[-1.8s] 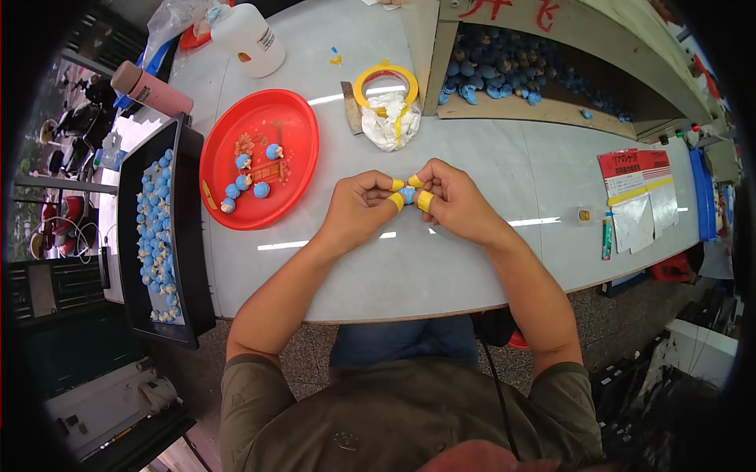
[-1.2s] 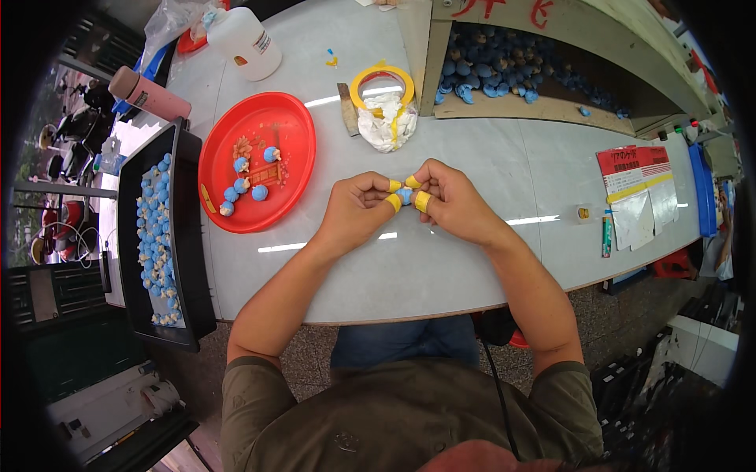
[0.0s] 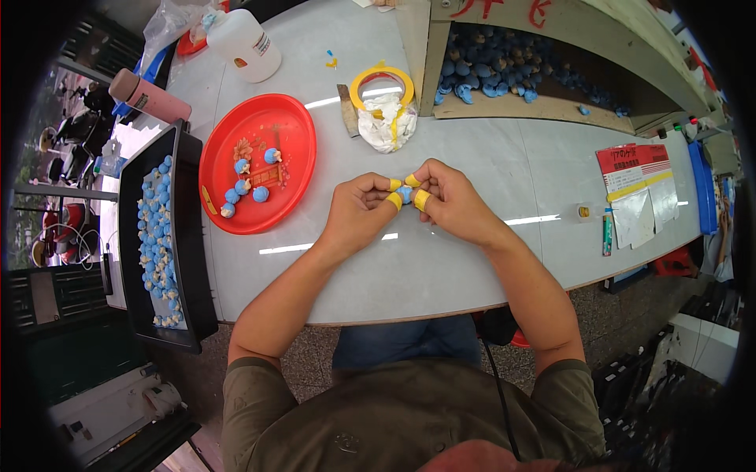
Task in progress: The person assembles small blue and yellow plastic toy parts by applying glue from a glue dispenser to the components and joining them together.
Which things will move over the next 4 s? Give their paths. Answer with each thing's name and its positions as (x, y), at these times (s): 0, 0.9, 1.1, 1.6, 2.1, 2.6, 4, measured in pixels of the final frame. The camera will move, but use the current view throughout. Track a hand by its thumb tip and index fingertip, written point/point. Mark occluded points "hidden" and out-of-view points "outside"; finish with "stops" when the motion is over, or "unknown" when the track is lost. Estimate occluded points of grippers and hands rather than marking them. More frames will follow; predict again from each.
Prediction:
left hand: (399, 199)/(403, 186) (401, 197)/(403, 185) (402, 198)/(405, 187) (411, 196)/(413, 186) (411, 194)/(411, 183) (409, 193)/(410, 182) (398, 173)/(401, 160)

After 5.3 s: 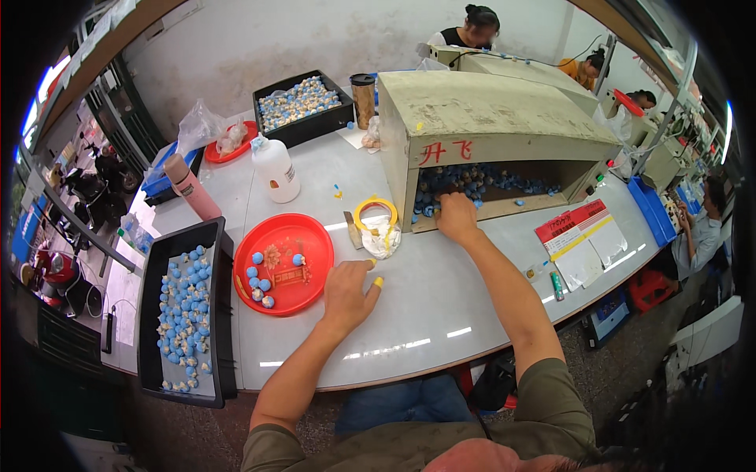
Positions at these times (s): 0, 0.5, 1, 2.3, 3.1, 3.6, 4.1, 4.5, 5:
blue and cream toy head: hidden (434, 261) (420, 289) (399, 317) stops
small blue plastic hair piece: hidden (430, 266) (425, 282) stops
small clear glue bottle with blue nozzle: (530, 274) (530, 274) (530, 274) (441, 308) (438, 325) (433, 325) (430, 331) stops
left hand: (378, 282)/(373, 265) (389, 289)/(385, 274) (401, 300)/(399, 282) (397, 321)/(403, 309) (404, 329)/(405, 318) (404, 330)/(406, 320) (399, 321)/(401, 314) stops
right hand: (442, 213)/(443, 201) (439, 264)/(440, 252) (426, 290)/(425, 272) (434, 314)/(439, 297) (430, 328)/(435, 316) (424, 329)/(430, 317) (421, 334)/(427, 324) stops

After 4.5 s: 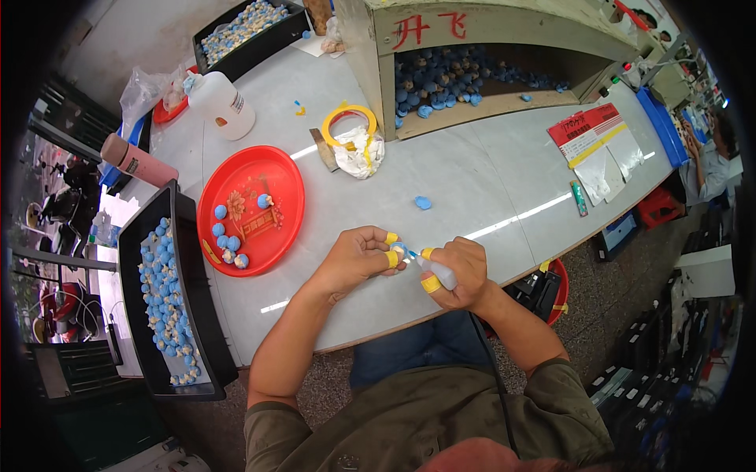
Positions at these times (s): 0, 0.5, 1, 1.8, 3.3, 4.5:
blue and cream toy head: (398, 250) (398, 253) (398, 252) (397, 247) (396, 237) (373, 215)
small clear glue bottle with blue nozzle: (438, 273) (436, 271) (439, 276) (454, 263) (489, 216) (529, 187)
left hand: (398, 255)/(400, 243) (398, 257)/(400, 246) (399, 256)/(401, 244) (398, 255)/(397, 237) (395, 241)/(396, 229) (376, 215)/(371, 207)
right hand: (425, 268)/(432, 257) (421, 268)/(427, 255) (427, 272)/(433, 259) (438, 261)/(446, 245) (478, 221)/(487, 200) (421, 196)/(433, 187)

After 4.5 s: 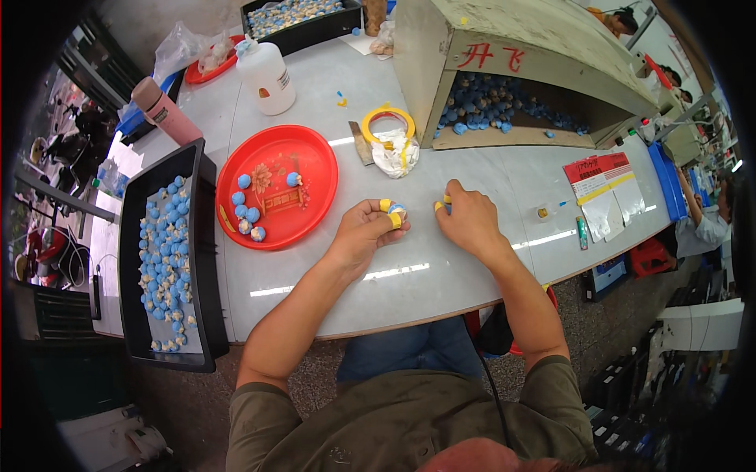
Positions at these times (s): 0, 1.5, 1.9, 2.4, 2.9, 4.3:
small blue plastic hair piece: (448, 206) (412, 202) (410, 207) (409, 208) (412, 208) hidden
right hand: (441, 206)/(454, 199) (417, 209)/(417, 192) (420, 211)/(420, 196) (421, 213)/(419, 197) (427, 214)/(423, 199) (405, 202)/(402, 215)

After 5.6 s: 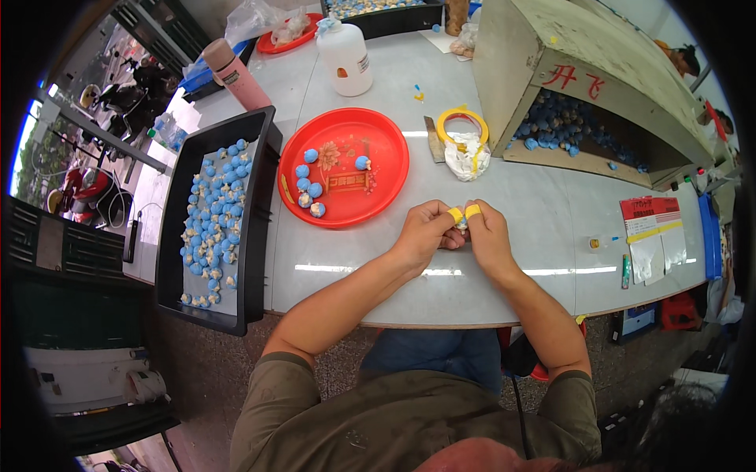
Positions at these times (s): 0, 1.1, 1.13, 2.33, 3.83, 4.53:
blue and cream toy head: (462, 222) (459, 209) (459, 209) (362, 183) (336, 209) (336, 209)
small clear glue bottle with blue nozzle: (594, 244) (594, 244) (594, 244) (594, 244) (589, 243) (525, 243)
blue and cream toy head: hidden hidden hidden hidden (463, 226) (471, 241)
left hand: (459, 207)/(455, 219) (450, 213)/(449, 203) (450, 213)/(449, 203) (369, 187)/(355, 161) (469, 226)/(467, 212) (473, 243)/(475, 234)
right hand: (470, 206)/(466, 220) (467, 216)/(461, 204) (467, 216)/(461, 205) (520, 154)/(524, 142) (564, 243)/(583, 237) (519, 251)/(531, 232)

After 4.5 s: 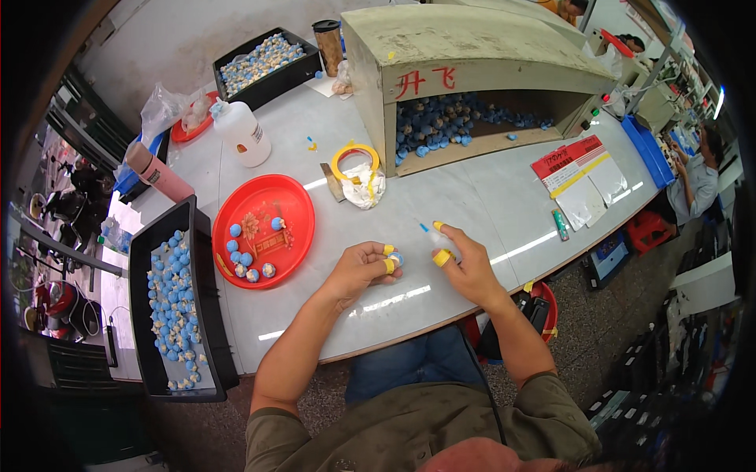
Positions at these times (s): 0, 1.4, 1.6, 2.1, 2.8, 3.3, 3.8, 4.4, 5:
small clear glue bottle with blue nozzle: (443, 243) (428, 285) (427, 287) (426, 283) (429, 285) (442, 277) stops
right hand: (440, 252)/(446, 232) (418, 282)/(425, 273) (417, 283)/(424, 275) (415, 282)/(423, 270) (417, 282)/(425, 272) (427, 276)/(437, 263) (427, 274)/(435, 260) stops

